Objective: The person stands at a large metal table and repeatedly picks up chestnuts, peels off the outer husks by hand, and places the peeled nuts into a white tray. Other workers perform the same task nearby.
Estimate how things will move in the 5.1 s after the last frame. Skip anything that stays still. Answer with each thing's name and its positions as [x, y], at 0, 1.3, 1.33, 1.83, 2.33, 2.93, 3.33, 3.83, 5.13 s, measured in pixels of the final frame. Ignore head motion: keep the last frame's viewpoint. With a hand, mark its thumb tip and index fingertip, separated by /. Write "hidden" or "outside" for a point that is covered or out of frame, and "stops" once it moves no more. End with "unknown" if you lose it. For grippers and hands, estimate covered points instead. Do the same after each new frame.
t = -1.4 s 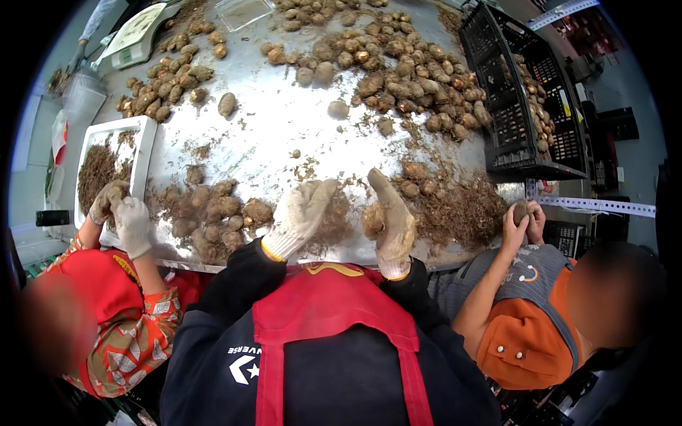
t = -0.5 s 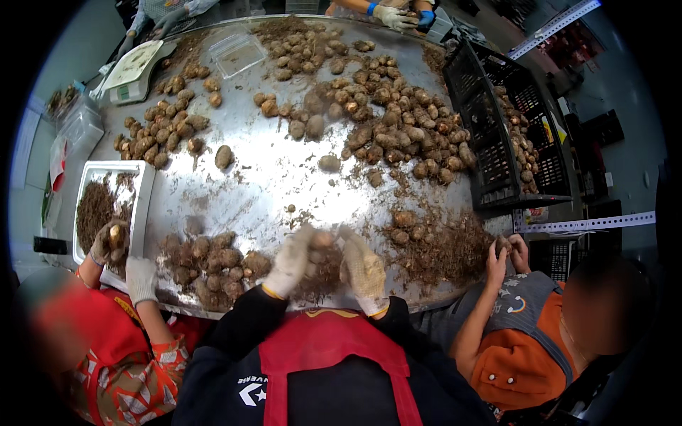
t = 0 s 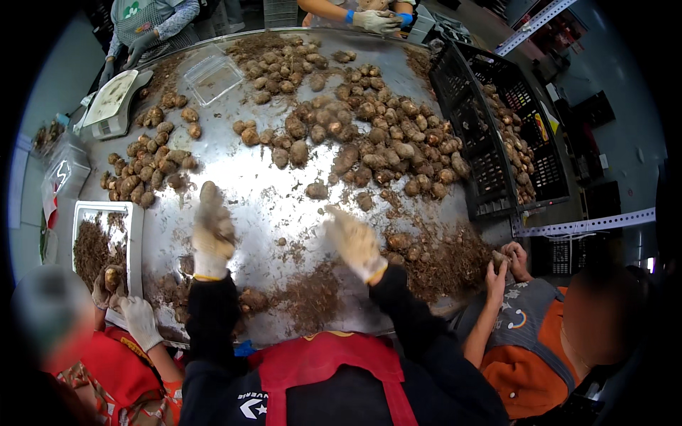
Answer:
elongated brown taro with pale tip: hidden [319, 280] [318, 281] [303, 293] [308, 275] [316, 294] [321, 295] [328, 303] [314, 287]
left hand: [199, 202]/[219, 197] [300, 256]/[312, 258] [302, 257]/[312, 260] [315, 294]/[315, 291] [293, 254]/[303, 259] [306, 283]/[317, 269] [301, 278]/[307, 276] [314, 290]/[317, 284] [291, 268]/[305, 270]
right hand: [329, 214]/[333, 208] [319, 289]/[320, 250] [319, 285]/[320, 251] [315, 281]/[307, 258] [317, 268]/[305, 252] [313, 298]/[316, 262] [328, 292]/[322, 263] [329, 288]/[316, 271] [339, 312]/[337, 288]

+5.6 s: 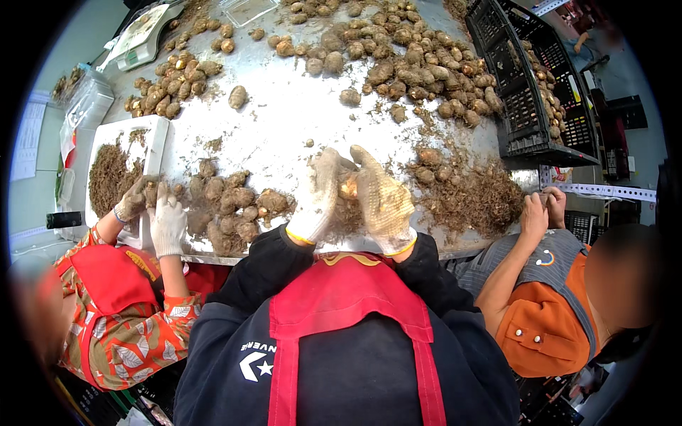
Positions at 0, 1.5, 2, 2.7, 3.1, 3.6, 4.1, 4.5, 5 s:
elongated brown taro with pale tip: [348, 186] [356, 183] [364, 181] [364, 175] [359, 176] [303, 153] [211, 87] stops
round brown taro with orange patch: [285, 48] [285, 48] [285, 48] [285, 48] [285, 48] [285, 48] [285, 48] [288, 61] [333, 126]
left hand: [329, 152]/[348, 163] [341, 154]/[344, 166] [346, 177]/[351, 169] [346, 157]/[347, 154] [348, 177]/[344, 166] [289, 129]/[300, 138] [289, 68]/[281, 64] [291, 67]/[282, 54] [313, 112]/[343, 120]
right hand: [361, 172]/[361, 150] [363, 173]/[365, 168] [368, 177]/[369, 170] [373, 159]/[355, 171] [372, 158]/[354, 171] [345, 154]/[351, 140] [371, 177]/[372, 163] [381, 174]/[382, 159] [365, 145]/[376, 116]

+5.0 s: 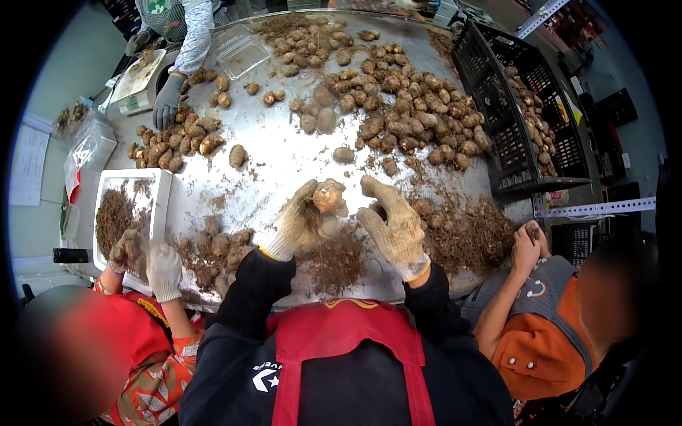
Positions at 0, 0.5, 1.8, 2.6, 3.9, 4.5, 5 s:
round brown taro with orange patch: [328, 197] [337, 256] [346, 262] [340, 264] [339, 260] [352, 264] [357, 258]
left hand: [309, 180]/[337, 185] [322, 226]/[341, 241] [342, 258]/[346, 243] [337, 267]/[342, 251] [350, 279]/[345, 244] [353, 261]/[355, 246] [342, 252]/[347, 248]
right hand: [359, 215]/[368, 185] [347, 236]/[339, 226] [345, 277]/[351, 244] [341, 283]/[345, 248] [350, 260]/[347, 246] [362, 242]/[345, 250] [370, 231]/[342, 235]

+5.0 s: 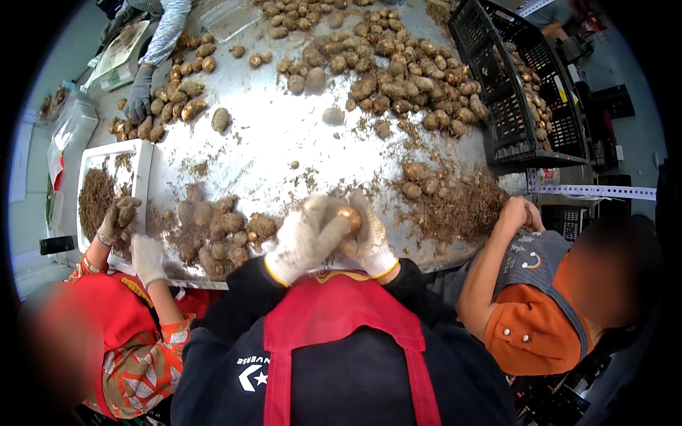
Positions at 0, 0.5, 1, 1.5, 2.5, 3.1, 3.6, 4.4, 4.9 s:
round brown taro with orange patch: [347, 220] [344, 224] [340, 228] [346, 235] [320, 223] [205, 135] [207, 113] stops
bunch of muddy brown taros: hidden hidden hidden hidden [362, 85] [362, 85] [372, 92] [355, 131] [331, 128]
left hand: [332, 214]/[337, 210] [318, 198]/[321, 193] [334, 204]/[337, 208] [342, 222]/[345, 211] [311, 207]/[312, 193] [194, 128]/[217, 122] [223, 143]/[246, 137] [245, 182]/[266, 181] [237, 192]/[258, 188]
right hand: [362, 192]/[331, 198] [359, 200]/[334, 193] [353, 206]/[340, 183] [347, 211]/[334, 187] [314, 204]/[316, 172] [351, 94]/[355, 88] [376, 76]/[392, 63] [389, 98]/[390, 90] [333, 70]/[343, 60]

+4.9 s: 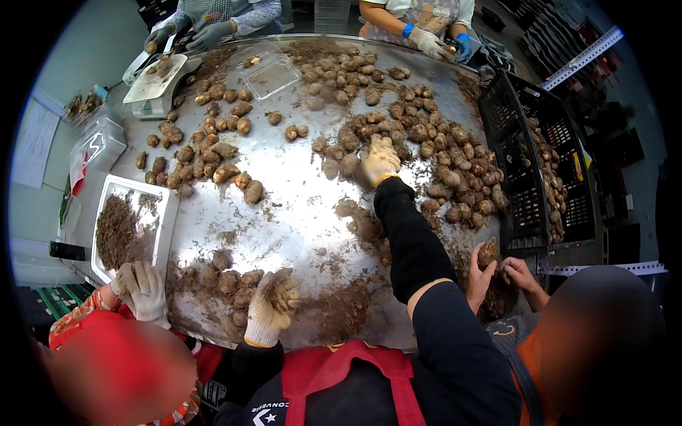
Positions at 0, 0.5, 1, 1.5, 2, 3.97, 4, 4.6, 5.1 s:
hairy brown taro: hidden [306, 281] [333, 291] [339, 308] hidden hidden hidden [358, 305] [352, 320]
left hand: [268, 271]/[288, 270] [294, 265]/[303, 255] [324, 283]/[326, 264] [325, 308]/[323, 301] [322, 297]/[327, 283] [331, 294]/[330, 280] [329, 293]/[329, 280] [336, 295]/[344, 283] [342, 300]/[350, 290]
right hand: [369, 150]/[379, 140] [363, 209]/[379, 195] [323, 303]/[336, 268] [334, 294]/[329, 287] [328, 307]/[324, 288] [342, 302]/[338, 283] [345, 302]/[340, 282] [365, 295]/[364, 273] [351, 311]/[357, 285]

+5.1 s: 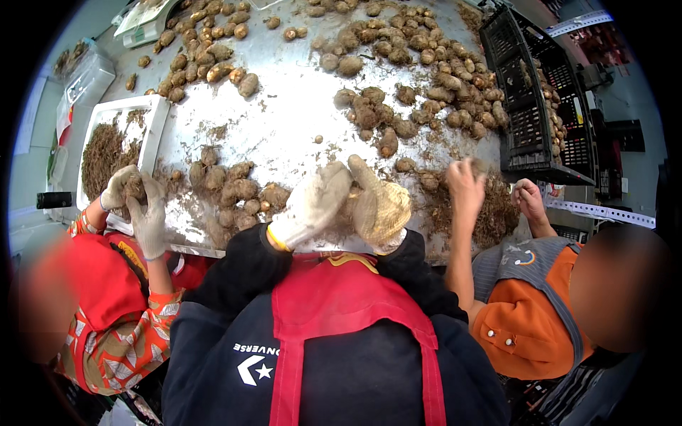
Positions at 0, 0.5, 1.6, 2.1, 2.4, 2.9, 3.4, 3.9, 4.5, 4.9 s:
hairy brown taro: [353, 202] [354, 190] hidden [325, 218] [346, 191] [361, 194] [358, 191] [342, 199] [334, 197] [343, 203]
left hand: [341, 178]/[349, 171] [336, 181]/[347, 180] [358, 195]/[348, 178] [323, 187]/[334, 198] [326, 190]/[331, 175] [347, 192]/[349, 192] [328, 183]/[336, 175] [339, 177]/[334, 187] [330, 181]/[340, 173] [333, 196]/[342, 180]
right hand: [352, 191]/[359, 155] [343, 212]/[373, 158] [358, 186]/[360, 158] [322, 213]/[313, 174] [351, 171]/[335, 165] [379, 169]/[344, 166] [356, 196]/[368, 157] [330, 217]/[349, 164] [336, 190]/[340, 166] [377, 164]/[368, 165]

